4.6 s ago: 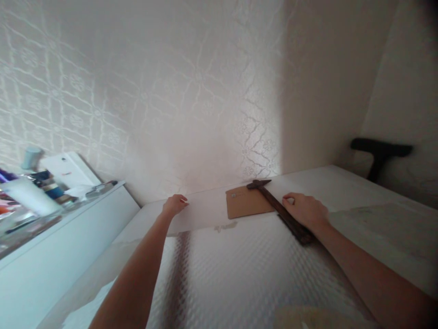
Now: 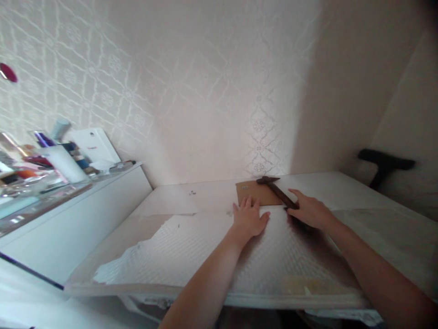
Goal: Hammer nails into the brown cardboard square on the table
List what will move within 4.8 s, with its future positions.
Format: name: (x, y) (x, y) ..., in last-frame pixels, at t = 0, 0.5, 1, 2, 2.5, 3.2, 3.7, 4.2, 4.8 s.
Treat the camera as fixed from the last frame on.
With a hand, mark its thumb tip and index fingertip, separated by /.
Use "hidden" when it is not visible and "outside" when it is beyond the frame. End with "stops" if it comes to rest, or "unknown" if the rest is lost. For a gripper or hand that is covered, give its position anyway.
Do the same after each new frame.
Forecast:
hammer with dark wooden handle: (282, 196) (280, 188) (269, 186) stops
right hand: (288, 209)/(289, 190) (288, 203)/(283, 192) (285, 202)/(277, 187) (286, 203)/(276, 189) (287, 202)/(278, 188) stops

